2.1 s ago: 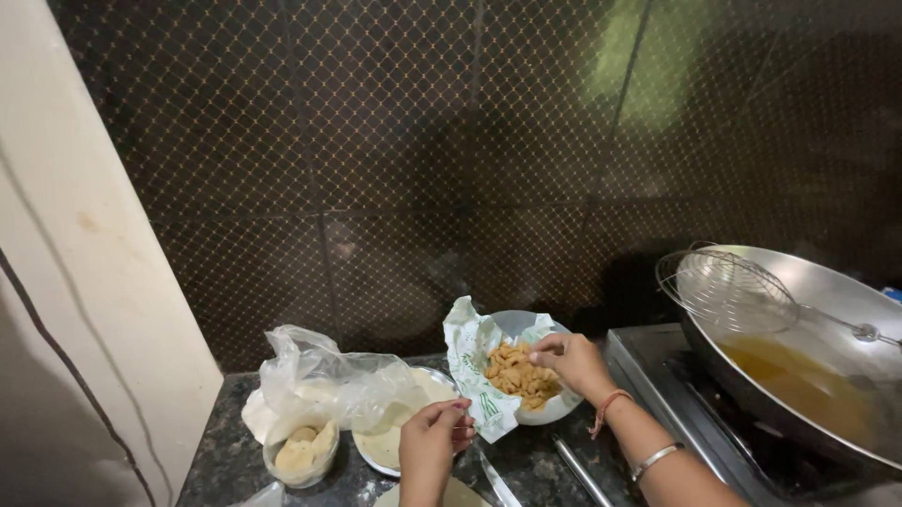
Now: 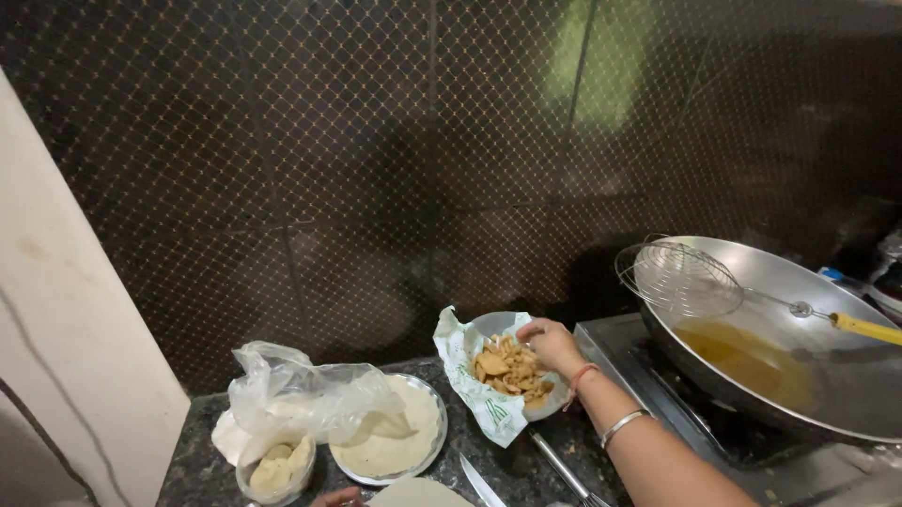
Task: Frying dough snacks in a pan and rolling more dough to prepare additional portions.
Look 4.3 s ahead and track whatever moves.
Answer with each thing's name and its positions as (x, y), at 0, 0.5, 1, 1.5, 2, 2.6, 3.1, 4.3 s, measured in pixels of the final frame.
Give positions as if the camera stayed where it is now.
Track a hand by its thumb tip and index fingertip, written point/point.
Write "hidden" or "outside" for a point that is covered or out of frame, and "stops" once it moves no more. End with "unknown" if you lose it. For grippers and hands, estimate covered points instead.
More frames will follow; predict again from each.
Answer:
large round dough sheet: (419, 496) (419, 496) (419, 496) (419, 496) outside outside outside outside
large golden fried cracker: (492, 363) (490, 370) (529, 368) stops
right hand: (531, 341)/(518, 337) (506, 396)/(487, 371) (525, 353)/(526, 351) (505, 391)/(492, 403) outside outside/(477, 498) outside/(485, 492) (435, 459)/(401, 453)

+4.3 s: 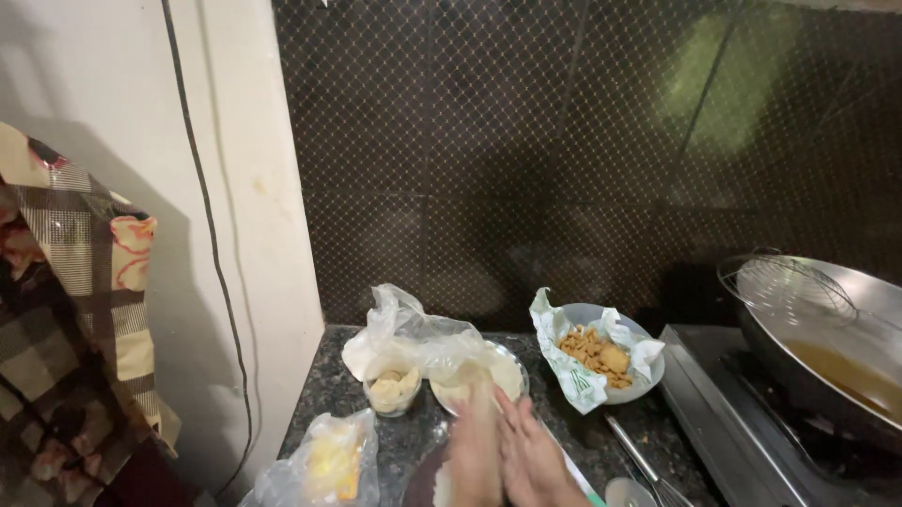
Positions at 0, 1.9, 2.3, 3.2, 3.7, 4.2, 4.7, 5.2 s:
large round dough sheet: (445, 486) (518, 373) (519, 332) (478, 383) (480, 384) (488, 385) stops
clear plastic bag of flour: (403, 338) (383, 335) (377, 330) (394, 336) stops
left hand: (440, 411)/(474, 380) (410, 327)/(411, 325) (380, 324)/(386, 320) (480, 406)/(461, 386) (498, 436)/(467, 406) (428, 393)/(409, 371) (389, 402)/(364, 367) (418, 418)/(392, 389)
right hand: (520, 404)/(488, 395) (494, 415)/(480, 384) (483, 312)/(473, 294) (507, 409)/(507, 390) (512, 416)/(512, 388) (477, 404)/(475, 378) (400, 396)/(406, 384) (489, 456)/(472, 432)

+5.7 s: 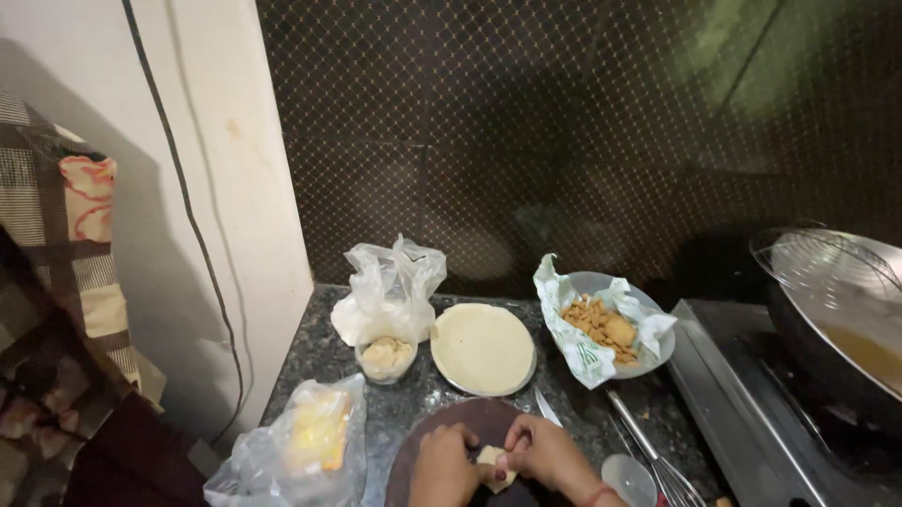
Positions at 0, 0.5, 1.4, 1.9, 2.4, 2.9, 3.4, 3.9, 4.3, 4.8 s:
small dough ball: (495, 466) (491, 458) (474, 446) (468, 440) (467, 459) (478, 447) (490, 452) (493, 447) (488, 449) (483, 449)
left hand: (496, 477)/(472, 448) (490, 460)/(468, 458) (484, 449)/(468, 447) (464, 437)/(457, 427) (470, 481)/(466, 451) (476, 458)/(464, 447) (484, 471)/(467, 460) (481, 458)/(473, 445) (487, 455)/(478, 447) (480, 443)/(474, 439)
right hand: (501, 464)/(511, 450) (496, 453)/(515, 449) (487, 447)/(497, 440) (481, 443)/(494, 456) (469, 467)/(480, 446) (486, 448)/(478, 437) (490, 446)/(487, 439) (492, 439)/(490, 433) (508, 446)/(493, 445) (489, 472)/(485, 440)

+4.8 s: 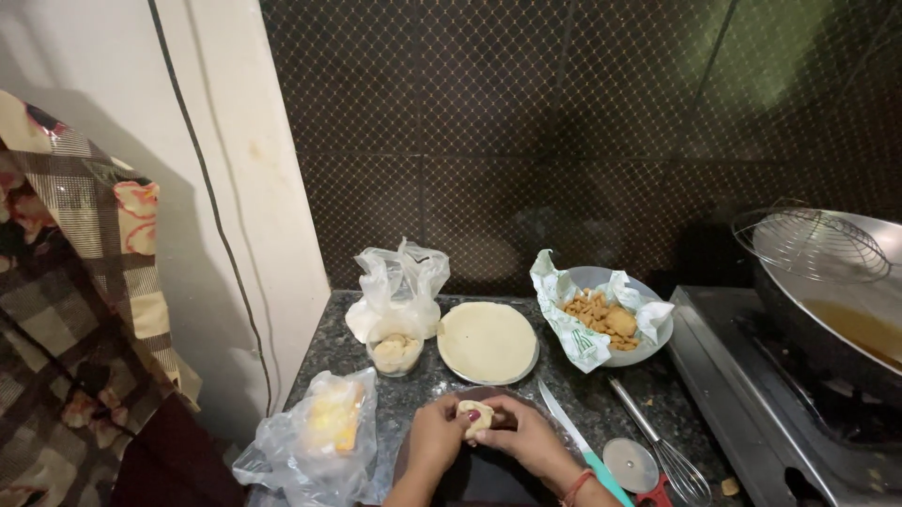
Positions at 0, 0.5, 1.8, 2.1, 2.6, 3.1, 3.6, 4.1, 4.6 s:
left hand: (473, 414)/(469, 412) (485, 430)/(484, 418) (488, 420)/(478, 417) (476, 412)/(468, 405) (473, 417)/(471, 412) (475, 411)/(479, 408) (463, 425)/(463, 417) (486, 424)/(490, 420) (471, 408)/(472, 407)
right hand: (478, 436)/(476, 410) (490, 412)/(493, 408) (496, 410)/(488, 414) (488, 427)/(484, 421) (480, 420)/(482, 410) (501, 409)/(491, 412) (476, 428)/(480, 419) (498, 415)/(496, 412) (499, 409)/(489, 419)

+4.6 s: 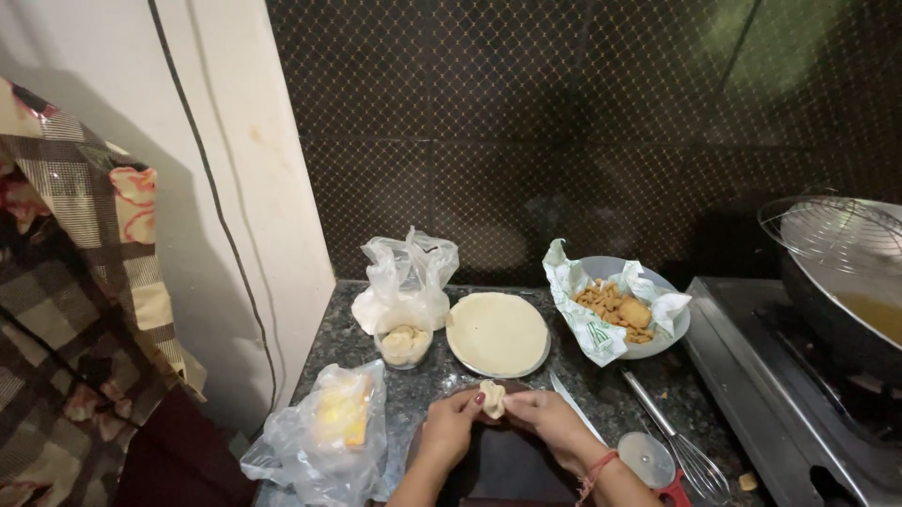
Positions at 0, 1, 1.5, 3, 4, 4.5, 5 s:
small dough ball: (492, 399) (514, 379) hidden hidden (551, 448) (494, 398) (421, 303)
left hand: (480, 396)/(480, 395) (478, 362)/(517, 365) (493, 355)/(548, 324) (530, 376)/(611, 442) (449, 367)/(493, 378) (474, 476)/(432, 463) (463, 402)/(433, 435)
right hand: (508, 398)/(498, 408) (512, 394)/(516, 371) (485, 412)/(474, 341) (447, 488)/(436, 405) (541, 441)/(533, 433) (490, 397)/(481, 387) (415, 303)/(409, 289)

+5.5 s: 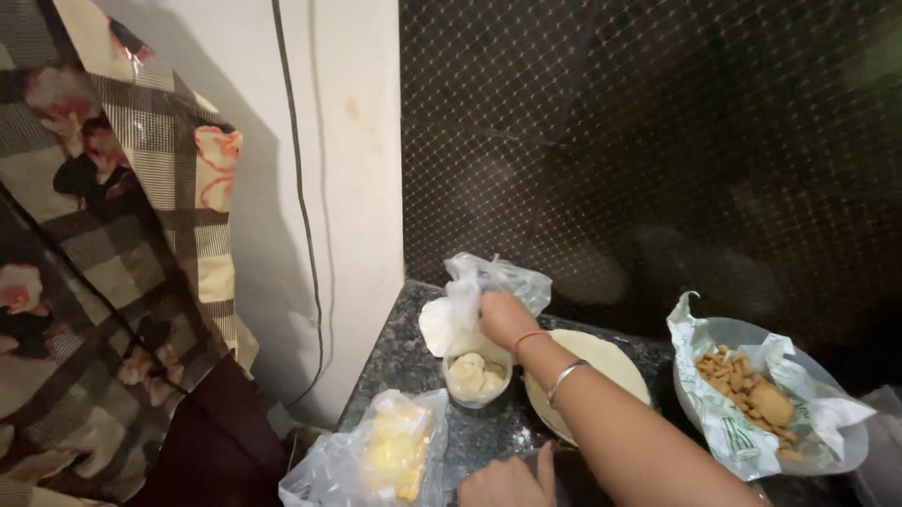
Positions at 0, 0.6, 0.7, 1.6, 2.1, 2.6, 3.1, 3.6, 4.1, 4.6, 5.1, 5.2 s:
clear plastic bag of flour: (471, 303) (480, 302) (479, 302) (500, 297) stops
wooden rolling pin: hidden hidden hidden outside (610, 499) (603, 503) outside outside outside outside outside outside
left hand: (549, 452)/(513, 487) (550, 452)/(515, 481) (550, 451)/(517, 476) outside (521, 413)/(504, 413) (525, 426)/(509, 410) (536, 440)/(510, 443) outside outside (537, 455)/(508, 449) (535, 473)/(511, 458) (526, 491)/(503, 470)
right hand: (486, 315)/(485, 315) (497, 314)/(492, 310) (495, 314)/(491, 310) outside (682, 470)/(692, 479) (677, 480)/(690, 471) (678, 478)/(691, 488) outside outside outside outside outside

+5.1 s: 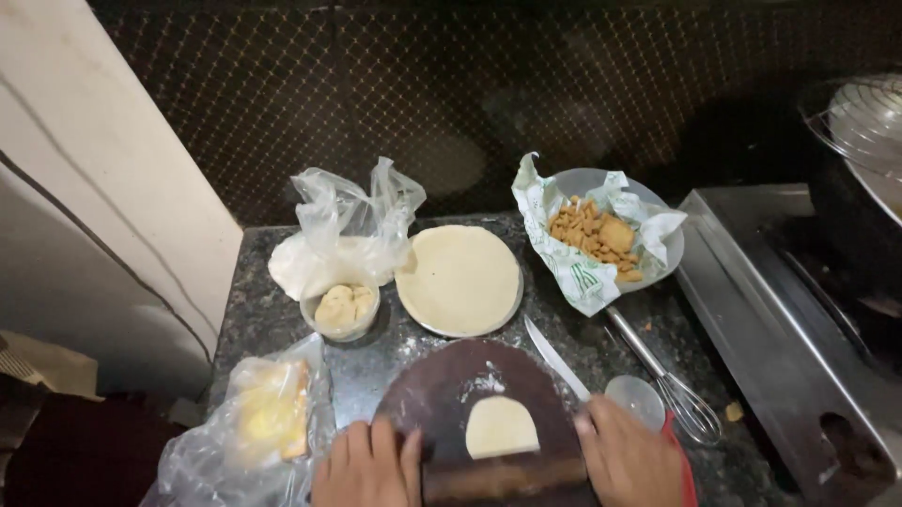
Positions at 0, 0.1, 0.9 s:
wooden rolling pin: (502, 477) (500, 483) outside
left hand: (414, 418)/(388, 413) (412, 437)/(385, 427) (432, 502)/outside
right hand: (577, 406)/(588, 394) (576, 413)/(585, 402) (577, 441)/(572, 418)

